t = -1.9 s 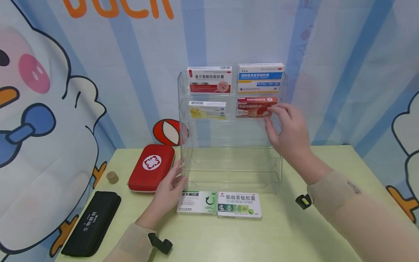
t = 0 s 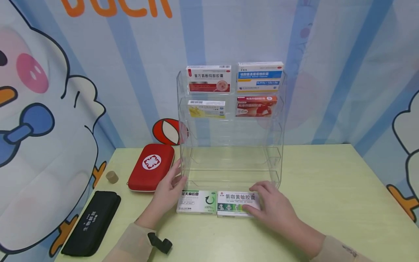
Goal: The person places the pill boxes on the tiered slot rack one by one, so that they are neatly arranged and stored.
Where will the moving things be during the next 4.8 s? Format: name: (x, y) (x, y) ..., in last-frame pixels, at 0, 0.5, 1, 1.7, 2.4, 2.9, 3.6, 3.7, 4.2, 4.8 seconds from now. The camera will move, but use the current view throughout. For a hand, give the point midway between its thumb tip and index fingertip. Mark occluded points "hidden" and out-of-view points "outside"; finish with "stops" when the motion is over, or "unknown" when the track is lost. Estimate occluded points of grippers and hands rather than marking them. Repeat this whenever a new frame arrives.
white pill box with green picture strip: (238, 204) (239, 206) (240, 208) (234, 186) (224, 142) (216, 128) (212, 129) (211, 130) (208, 132) (207, 131)
right hand: (243, 193) (246, 196) (245, 197) (245, 178) (238, 142) (230, 127) (224, 128) (222, 129) stops

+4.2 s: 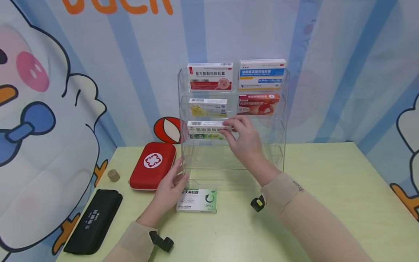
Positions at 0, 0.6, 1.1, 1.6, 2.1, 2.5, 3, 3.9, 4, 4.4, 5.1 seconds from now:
white and green pill box with circular arrow: (197, 200) (197, 200) (197, 200) (197, 200) (197, 200) (197, 200) (197, 200) (202, 201) (203, 200) (209, 193) (241, 150)
right hand: (220, 128) (221, 129) (221, 138) (214, 163) (208, 184) (207, 191) (209, 193) (212, 193) (213, 192) (219, 184) (252, 149)

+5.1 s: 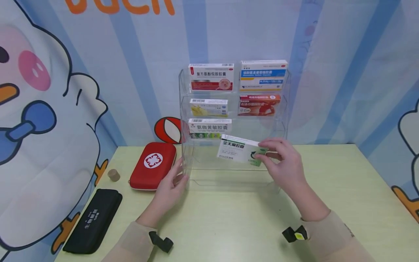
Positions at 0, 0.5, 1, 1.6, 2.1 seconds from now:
white and green pill box with circular arrow: (242, 151) (256, 127) (258, 120) (254, 129) (254, 131)
right hand: (253, 150) (268, 129) (269, 120) (264, 128) (263, 131)

